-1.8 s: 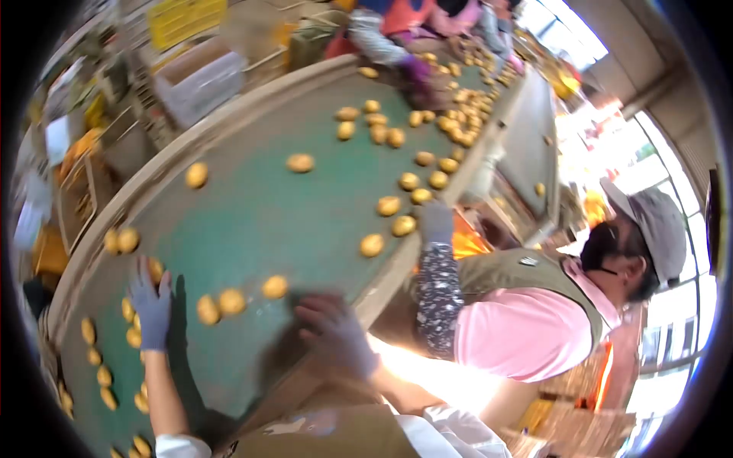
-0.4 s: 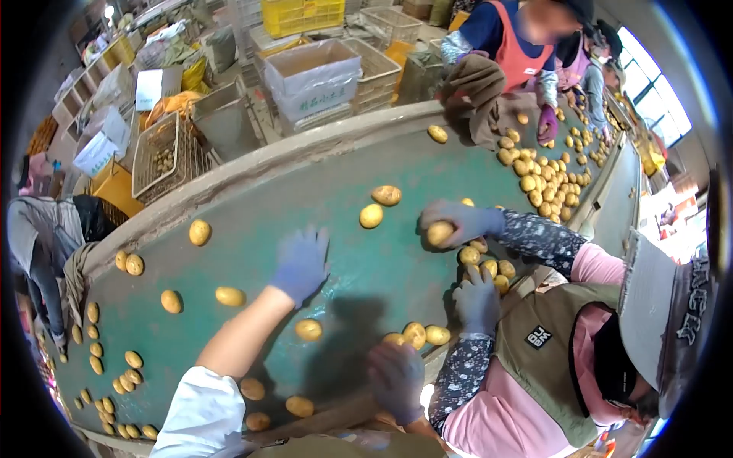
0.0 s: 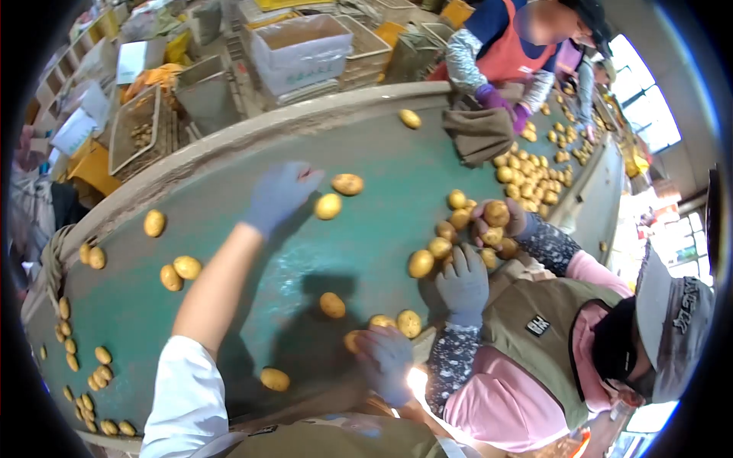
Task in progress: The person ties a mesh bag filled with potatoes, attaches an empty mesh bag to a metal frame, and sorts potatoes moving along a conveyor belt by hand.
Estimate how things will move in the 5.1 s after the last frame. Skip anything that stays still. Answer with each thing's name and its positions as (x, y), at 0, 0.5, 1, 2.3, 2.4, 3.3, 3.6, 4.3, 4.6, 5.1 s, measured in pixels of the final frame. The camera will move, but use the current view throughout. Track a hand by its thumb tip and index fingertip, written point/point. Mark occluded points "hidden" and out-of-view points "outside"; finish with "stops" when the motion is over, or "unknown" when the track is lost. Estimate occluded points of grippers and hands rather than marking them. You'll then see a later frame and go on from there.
brown-spotted potato: (347, 184) (313, 208) (314, 311) (340, 387) (339, 387) (355, 394) (352, 392) (348, 394) (349, 388) (340, 401)
small yellow potato: (329, 206) (293, 246) (292, 339) hidden hidden hidden hidden hidden hidden hidden
oblong yellow potato: hidden hidden hidden hidden hidden hidden hidden hidden (254, 317) (286, 382)
curved yellow potato: hidden hidden hidden hidden hidden hidden hidden hidden (270, 284) (275, 348)
left hand: (315, 185)/(309, 183) (317, 218)/(318, 201) (282, 300)/(315, 289) (291, 342)/(285, 307) (281, 320)/(271, 288) (312, 316)/(321, 286) (306, 310)/(320, 290) (317, 270)/(307, 243) (265, 282)/(282, 290) (270, 352)/(288, 336)
right hand: (359, 352)/(360, 339) (355, 349)/(358, 335) (346, 347)/(351, 319) (352, 377)/(324, 369) (354, 379)/(327, 369) (346, 392)/(344, 383) (336, 399)/(339, 383) (348, 383)/(331, 363) (352, 367)/(329, 352) (336, 358)/(299, 351)

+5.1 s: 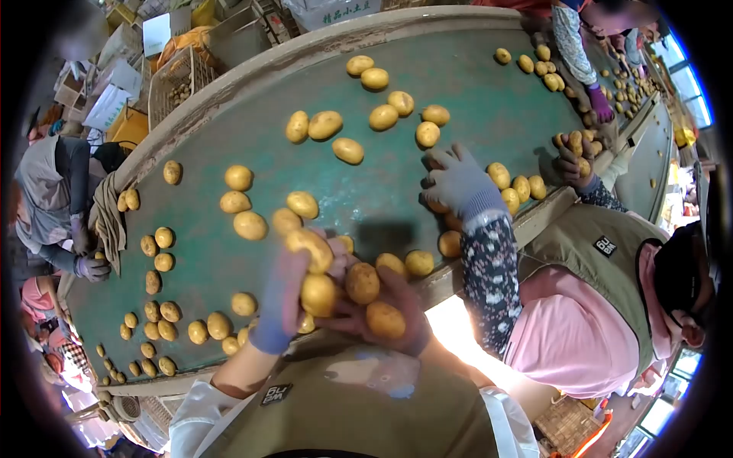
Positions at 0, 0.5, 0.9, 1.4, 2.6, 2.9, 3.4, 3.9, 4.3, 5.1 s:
brown-spotted potato: (385, 321) (418, 301) (402, 308) (379, 311) (411, 307) (424, 304) (469, 297) (497, 285) (530, 264) (533, 266)
oblong yellow potato: (318, 294) (384, 279) (378, 278) (341, 289) (386, 288) (401, 285) (449, 277) (477, 268) (509, 245) (516, 250)
curved yellow potato: (309, 248) (351, 300) (316, 324) (281, 269) (399, 262) (415, 260) (464, 255) (491, 245) (520, 226) (526, 233)
round brownish potato: (362, 283) (407, 251) (370, 227) hidden hidden hidden hidden hidden hidden hidden
left hand: (303, 249)/(327, 237) (343, 298)/(361, 270) (316, 336)/(329, 310) (298, 288)/(294, 252) (251, 227)/(237, 206) (246, 249)/(232, 221) (322, 262)/(311, 236) (384, 288)/(371, 267) (433, 212)/(414, 180) (443, 143)/(433, 136)
right hand: (383, 266)/(339, 258) (434, 246)/(397, 236) (403, 263)/(371, 253) (389, 262)/(347, 257) (387, 285)/(388, 258) (396, 289)/(398, 265) (433, 283)/(449, 255) (475, 272)/(472, 249) (522, 231)/(509, 220) (529, 236)/(516, 228)

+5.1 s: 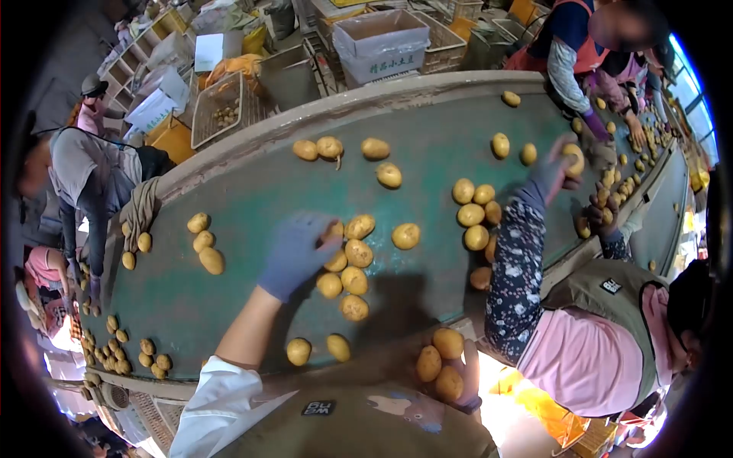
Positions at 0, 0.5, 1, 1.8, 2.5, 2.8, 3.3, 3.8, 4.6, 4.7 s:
brown-spotted potato: (449, 384) (458, 364) (467, 353) (480, 308) (531, 210) (612, 196) hidden hidden hidden hidden
oblong yellow potato: (428, 363) (439, 344) (446, 334) (466, 283) (525, 184) (610, 179) hidden hidden hidden hidden
curved yellow potato: (448, 343) (455, 324) (462, 315) (486, 271) (543, 190) (619, 193) hidden hidden hidden hidden
left hand: (335, 234)/(329, 225) (376, 223)/(368, 220) (399, 209)/(384, 177) (395, 242)/(397, 205) (386, 248)/(385, 211) (380, 238)/(380, 206) (374, 229)/(373, 200) (345, 245)/(338, 212) (344, 295)/(350, 266) (342, 292)/(350, 266)
right hand: (449, 349)/(437, 336) (431, 337)/(442, 319) (476, 312)/(454, 304) (497, 274)/(475, 265) (550, 191)/(539, 179) (621, 199)/(622, 181) (647, 221)/(641, 209) (562, 126)/(539, 108) (435, 241)/(450, 214) (443, 239)/(457, 213)

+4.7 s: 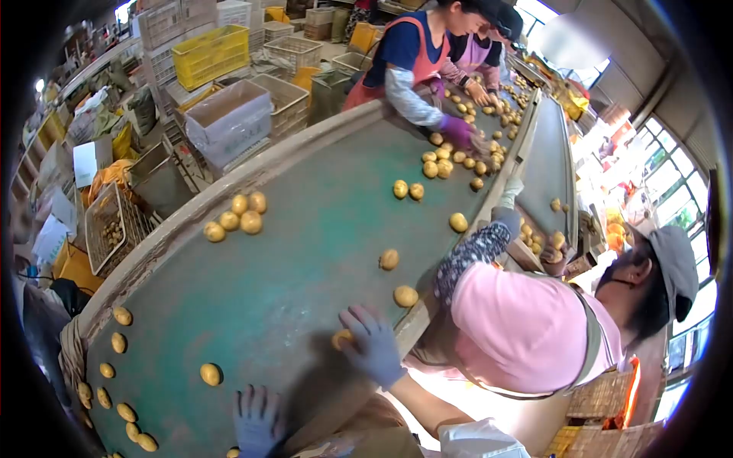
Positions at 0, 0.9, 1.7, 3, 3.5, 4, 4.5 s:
blemished round potato: hidden (400, 219) (400, 219) (400, 219) (400, 219) (400, 219) (438, 212)
left hand: (279, 417)/(272, 395) (330, 406)/(315, 376) (342, 360)/(338, 345) (384, 283)/(378, 273) (407, 259)/(375, 240) (420, 245)/(402, 219) (468, 192)/(440, 171)
right hand: (343, 342)/(345, 315) (369, 329)/(369, 315) (411, 301)/(413, 291) (482, 195)/(486, 174) (497, 178)/(482, 186) (487, 181)/(473, 194) (485, 186)/(471, 187)

